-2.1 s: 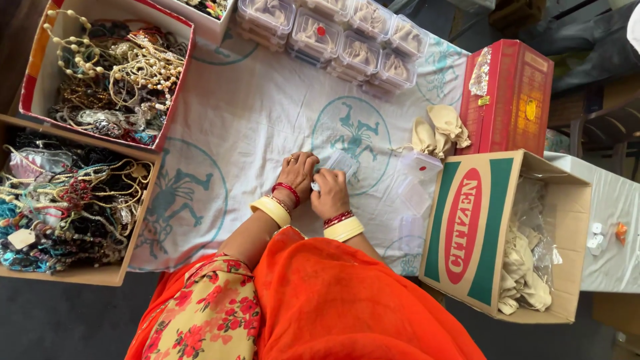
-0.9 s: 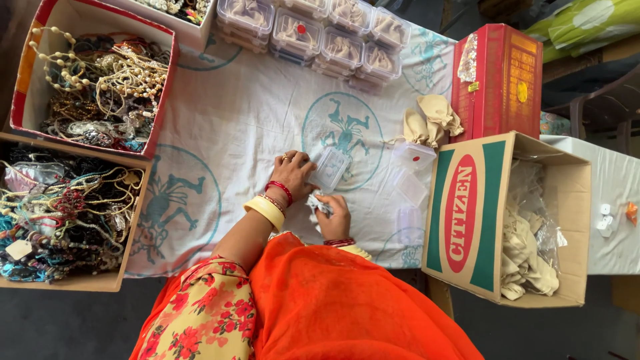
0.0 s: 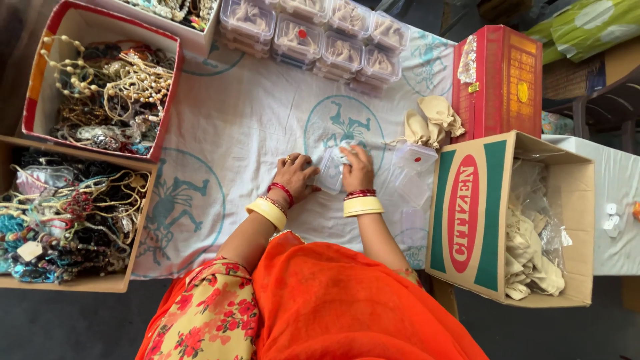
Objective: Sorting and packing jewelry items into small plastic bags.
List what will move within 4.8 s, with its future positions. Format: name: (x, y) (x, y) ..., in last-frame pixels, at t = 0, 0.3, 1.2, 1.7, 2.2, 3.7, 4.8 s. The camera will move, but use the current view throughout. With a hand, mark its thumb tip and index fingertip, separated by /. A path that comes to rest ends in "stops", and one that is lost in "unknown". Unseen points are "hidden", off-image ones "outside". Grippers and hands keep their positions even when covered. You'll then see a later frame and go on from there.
clear plastic box with red dot: (331, 171) (334, 170) (357, 170) (369, 179) (371, 184) (388, 161) (368, 179)
crumpled pale blue wiping cloth: (343, 157) (330, 184) (378, 211) (387, 218) stops
beige drawstring pouch: (417, 127) (417, 127) (417, 127) (417, 127) (417, 127) (408, 127) (383, 151)
left hand: (318, 191)/(317, 172) (317, 191)/(317, 173) (342, 186)/(322, 156) (334, 192)/(344, 184) (337, 199)/(340, 178) (328, 196)/(326, 184) (311, 191)/(308, 172)
right hand: (349, 166)/(344, 150) (338, 194)/(327, 180) (368, 220)/(382, 204) (355, 208)/(370, 189) (348, 217)/(340, 204) (404, 139)/(405, 138) (393, 163)/(394, 156)

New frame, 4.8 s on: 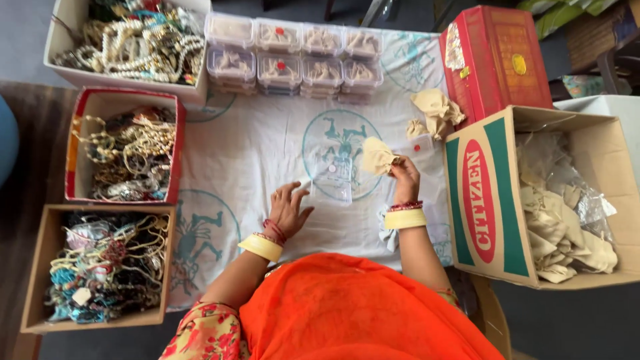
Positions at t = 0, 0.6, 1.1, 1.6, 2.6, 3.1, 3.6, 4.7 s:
clear plastic box with red dot: (335, 181) (335, 181) (335, 181) (337, 193) (336, 194) (324, 200) (321, 203) (354, 86)
beige drawstring pouch: (378, 157) (352, 180) (333, 207) (335, 204) (336, 205) (331, 206) (328, 204) (358, 89)
left hand: (314, 208)/(307, 190) (350, 190)/(346, 174) (326, 226)/(328, 209) (331, 210)/(333, 202) (331, 211)/(330, 199) (319, 226)/(322, 192) (319, 216)/(320, 195) (309, 202)/(294, 185)
right hand: (391, 166)/(391, 159) (353, 190)/(358, 174) (349, 219)/(345, 211) (348, 213)/(346, 197) (365, 186)/(363, 177) (347, 223)/(347, 210) (341, 218)/(343, 209) (369, 107)/(381, 76)

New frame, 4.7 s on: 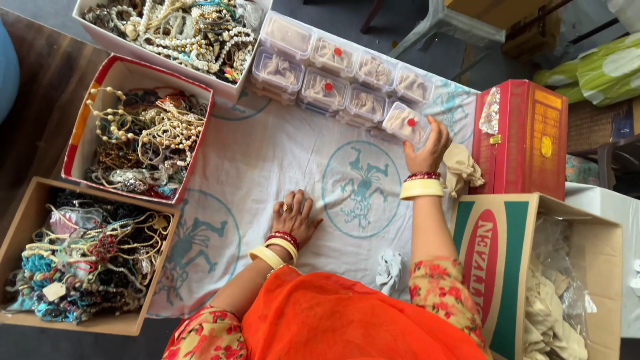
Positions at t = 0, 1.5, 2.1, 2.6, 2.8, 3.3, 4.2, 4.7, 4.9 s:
clear plastic box with red dot: (405, 124) (415, 107) stops
clear plastic box with red dot: hidden (351, 209) (344, 231) (344, 235) (343, 236) (352, 223) (341, 215) (348, 214) (348, 220)
crumpled pale blue wiping cloth: (389, 270) (389, 270) (389, 270) (389, 270) (389, 270) (389, 270) (389, 270) (389, 270) (398, 261)
beige drawstring pouch: (403, 124) (413, 108) stops
left hand: (320, 221)/(308, 200) (326, 222)/(315, 197) (333, 246)/(334, 205) (330, 243)/(333, 209) (329, 252)/(333, 209) (330, 247)/(336, 213) (324, 245)/(329, 203) (332, 242)/(330, 208) (335, 245)/(334, 206)
right hand: (406, 143)/(431, 119) (333, 217)/(364, 193) (334, 240)/(346, 214) (345, 243)/(359, 225) (345, 240)/(355, 234) (351, 227)/(351, 231) (339, 230)/(346, 205) (349, 233)/(361, 214) (384, 259)/(395, 248)

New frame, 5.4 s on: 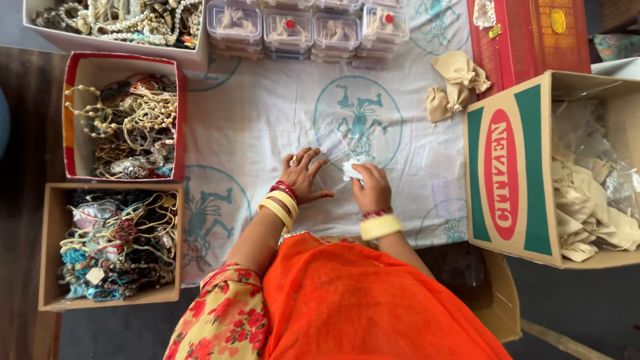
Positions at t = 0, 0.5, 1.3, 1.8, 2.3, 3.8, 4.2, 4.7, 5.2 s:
clear plastic box with red dot: (335, 158) (333, 155) (332, 153) (332, 152) (332, 149) (327, 163) (334, 169) stops
crumpled pale blue wiping cloth: (354, 170) (337, 176) (337, 167) (336, 167) (334, 170) (328, 144) (338, 152) (336, 162) (323, 166)
left hand: (332, 195)/(325, 158) (333, 195)/(325, 156) (332, 195)/(328, 157) (331, 188)/(330, 157) (331, 190)/(329, 157) (327, 173)/(302, 138) (324, 170)/(309, 144) stops
right hand: (357, 176)/(358, 164) (338, 175)/(337, 164) (340, 171)/(338, 165) (341, 170)/(339, 164) (338, 170)/(337, 164) (331, 149)/(328, 136) (344, 155)/(336, 151) (343, 160)/(336, 154) (330, 168)/(324, 162)

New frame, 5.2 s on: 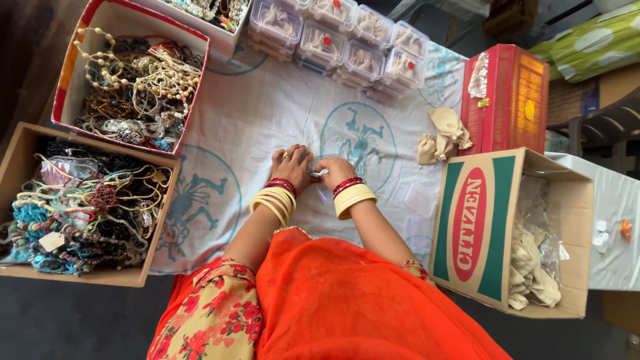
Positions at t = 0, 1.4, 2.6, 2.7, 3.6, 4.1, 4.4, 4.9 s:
clear plastic box with red dot: (322, 178) (331, 163) stops
crumpled pale blue wiping cloth: (320, 173) (337, 169) (321, 180) (326, 173) (324, 180) (325, 181) (333, 167) (362, 173)
right hand: (322, 177)/(318, 170) (342, 176)/(343, 167) (325, 184)/(322, 173) (327, 178)/(324, 167) (323, 189)/(319, 176) (327, 187)/(323, 175) (333, 171)/(330, 160) (373, 167)/(368, 159)

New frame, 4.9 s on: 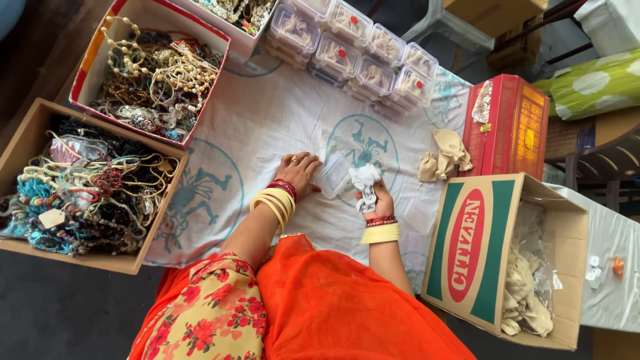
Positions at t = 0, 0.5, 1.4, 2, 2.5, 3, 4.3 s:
crumpled pale blue wiping cloth: (365, 184) (336, 149) (360, 176) (347, 183) (362, 214) (363, 211) (348, 172)
left hand: (320, 189)/(320, 162) (318, 190)/(314, 167) (318, 190)/(318, 171) (319, 189)/(317, 170) (326, 191)/(318, 161) (343, 188)/(343, 167) (328, 191)/(328, 162)
right hand: (376, 179)/(372, 171) (330, 163)/(328, 157) (357, 179)/(356, 170) (344, 184)/(347, 175) (373, 212)/(368, 202) (373, 212)/(373, 203) (341, 178)/(341, 172)

